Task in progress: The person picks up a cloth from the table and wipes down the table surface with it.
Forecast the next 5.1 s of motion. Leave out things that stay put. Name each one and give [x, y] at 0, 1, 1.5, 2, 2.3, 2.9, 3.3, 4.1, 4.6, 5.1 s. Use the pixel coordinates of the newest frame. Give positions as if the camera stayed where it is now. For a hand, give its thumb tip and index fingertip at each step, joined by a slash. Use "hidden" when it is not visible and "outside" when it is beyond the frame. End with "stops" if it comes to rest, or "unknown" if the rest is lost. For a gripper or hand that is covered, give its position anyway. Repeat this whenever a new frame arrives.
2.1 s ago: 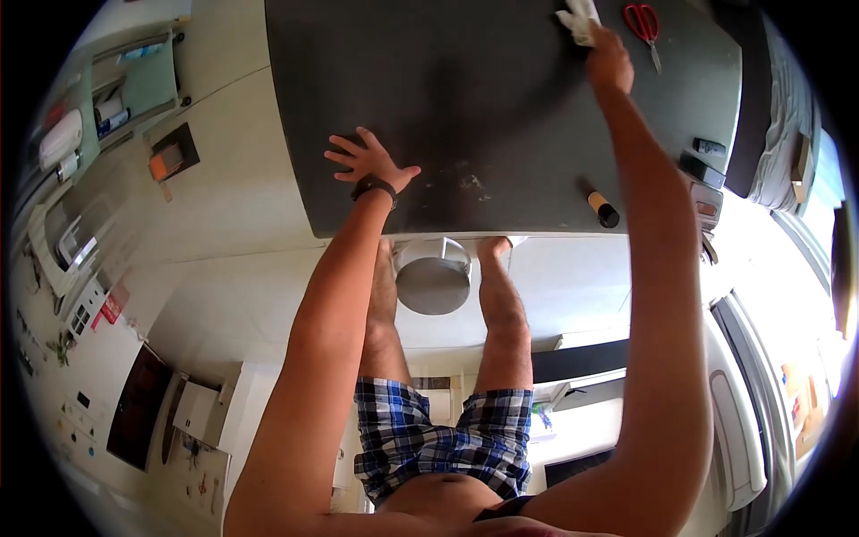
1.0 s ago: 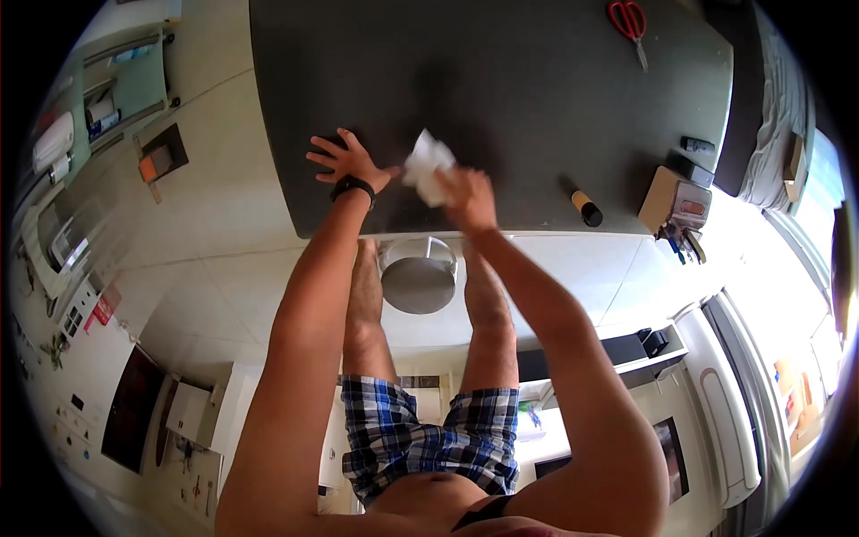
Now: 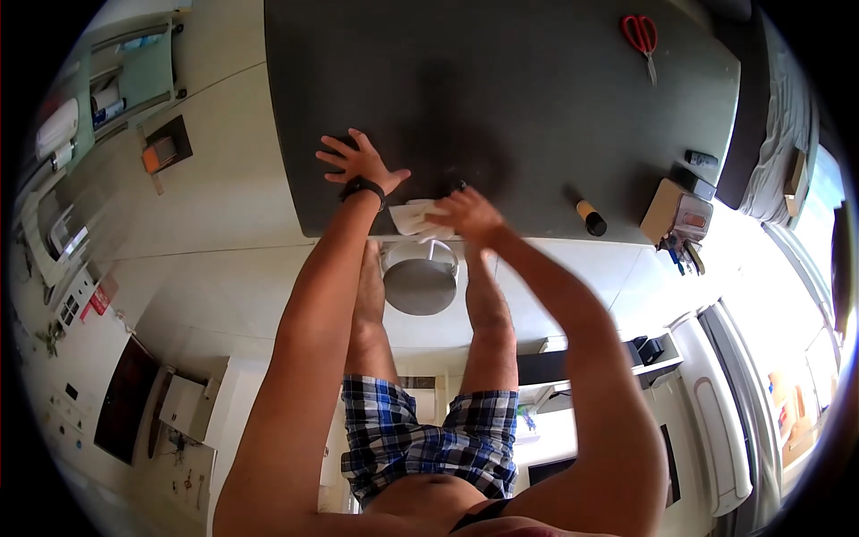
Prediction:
white wiping cloth: [420, 219] [523, 138] [465, 148] [590, 52] [523, 91] [574, 11] [476, 31] [439, 140] [486, 100] [533, 72]
right hand: [454, 215]/[436, 208] [554, 142]/[534, 130] [473, 186]/[473, 159] [594, 87]/[582, 64] [512, 125]/[524, 104] [571, 40]/[565, 23] [462, 58]/[481, 33] [467, 150]/[441, 148] [507, 124]/[495, 108] [559, 95]/[547, 77]

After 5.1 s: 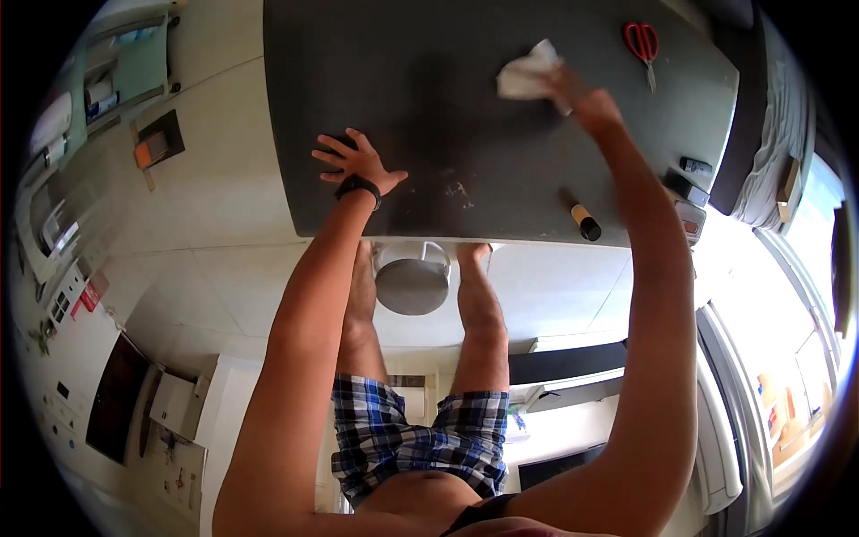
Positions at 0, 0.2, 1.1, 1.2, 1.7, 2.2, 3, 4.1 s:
white wiping cloth: [530, 75] [586, 38] [571, 56] [583, 47] [426, 184] [567, 68] [621, 67] [509, 59]
right hand: [555, 98]/[544, 81] [578, 62]/[584, 44] [578, 81]/[582, 61] [580, 73]/[591, 58] [454, 201]/[443, 183] [551, 86]/[568, 81] [609, 80]/[623, 75] [513, 89]/[514, 68]

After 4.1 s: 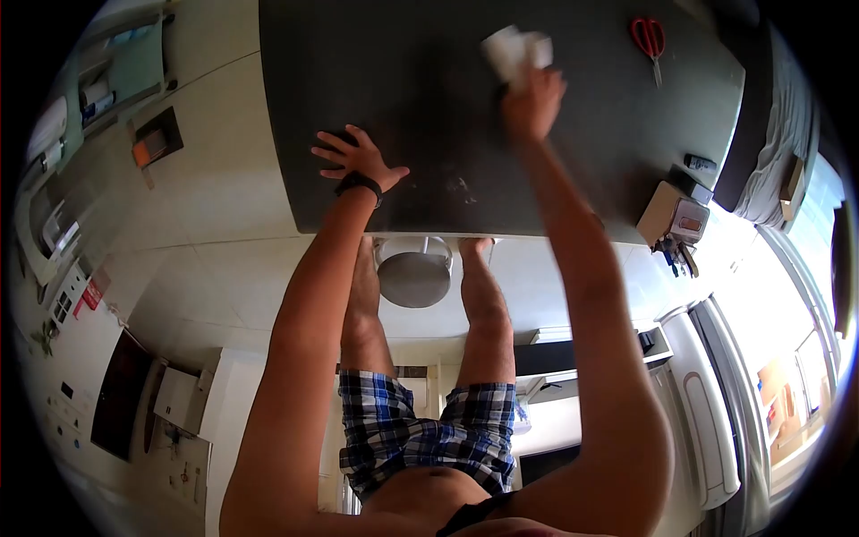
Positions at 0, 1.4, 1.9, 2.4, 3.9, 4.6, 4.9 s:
white wiping cloth: [517, 55] [497, 120] [472, 136] [544, 54] [427, 160] [526, 79] [417, 204]
right hand: [521, 86]/[522, 64] [516, 129]/[505, 121] [475, 162]/[474, 140] [560, 69]/[554, 48] [435, 191]/[435, 165] [510, 114]/[527, 86] [419, 237]/[422, 204]

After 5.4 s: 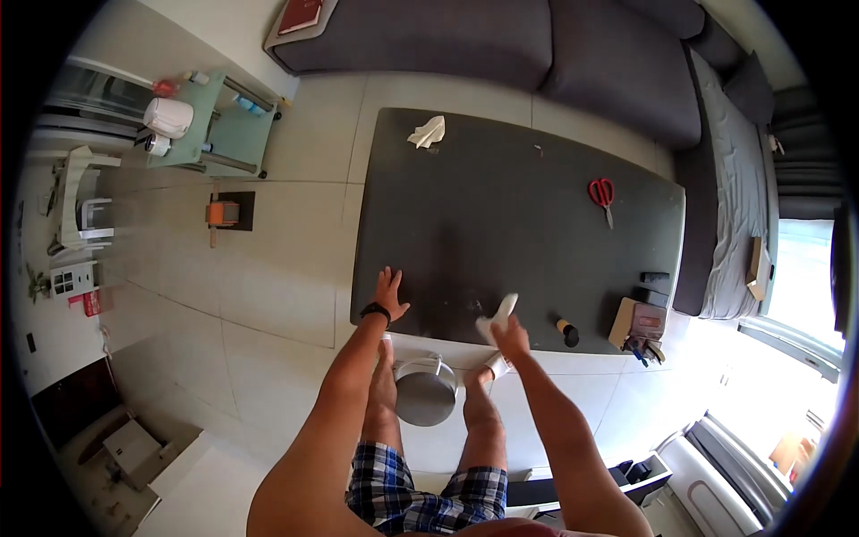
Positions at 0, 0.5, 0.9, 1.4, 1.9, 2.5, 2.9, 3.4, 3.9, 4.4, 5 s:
white wiping cloth: [498, 318] [500, 259] [457, 286] [492, 228] [537, 227] [428, 289] [579, 241] [437, 297] [569, 240] [454, 290] [436, 274]
right hand: [495, 322]/[509, 317] [501, 282]/[498, 268] [457, 317]/[450, 298] [488, 257]/[476, 238] [529, 252]/[529, 238] [439, 306]/[428, 299] [563, 248]/[566, 225] [447, 318]/[433, 315] [558, 249]/[554, 225] [466, 311]/[452, 307] [439, 294]/[428, 285]

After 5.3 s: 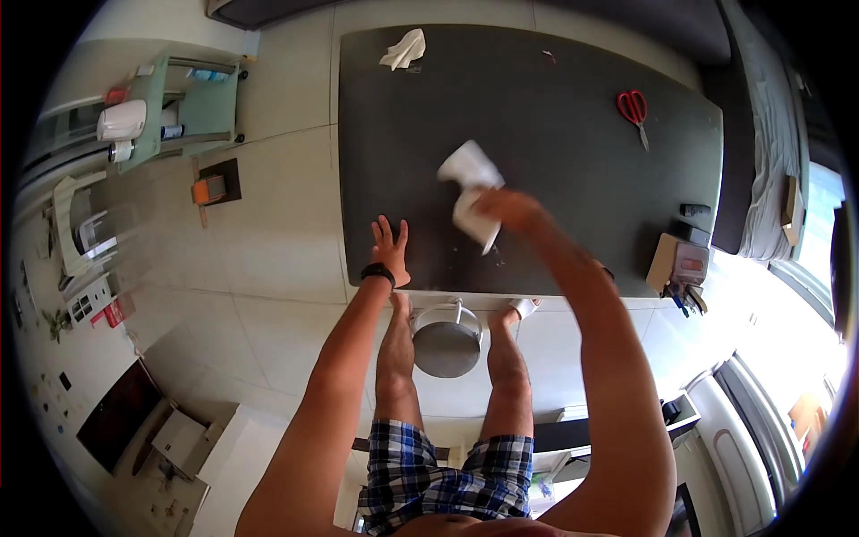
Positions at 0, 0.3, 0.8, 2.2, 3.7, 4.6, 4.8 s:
white wiping cloth: [474, 192] [570, 138] [460, 194] [509, 162] [511, 172] [522, 130] [533, 99]
left hand: [402, 271]/[404, 220] [403, 271]/[404, 219] [404, 273]/[404, 220] [408, 266]/[404, 220] [458, 238]/[449, 189] [471, 172]/[458, 138] [471, 168]/[461, 136]
right hand: [495, 208]/[487, 203] [555, 150]/[545, 125] [480, 216]/[472, 207] [502, 192]/[494, 176] [509, 195]/[497, 177] [528, 129]/[525, 112] [541, 98]/[545, 83]

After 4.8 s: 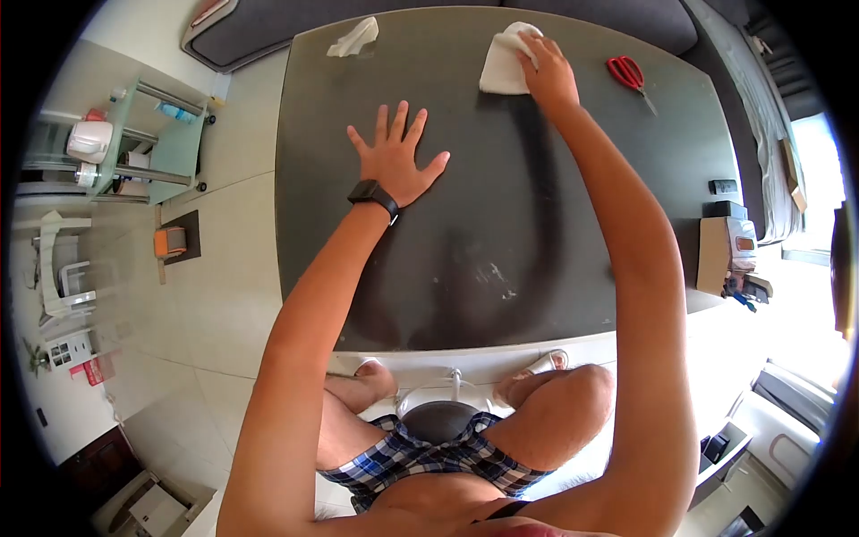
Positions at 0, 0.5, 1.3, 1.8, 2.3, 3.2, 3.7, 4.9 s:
white wiping cloth: [509, 59] [451, 182] [450, 123] [553, 62] [425, 239] [522, 172] [539, 139] [552, 103]
left hand: [442, 157]/[423, 112] [415, 138]/[402, 108] stops
right hand: [518, 55]/[518, 36] [485, 205]/[449, 195] [477, 149]/[455, 124] [551, 81]/[535, 61] [472, 271]/[434, 270] [520, 198]/[520, 173] [555, 166]/[546, 142] [559, 116]/[560, 103]

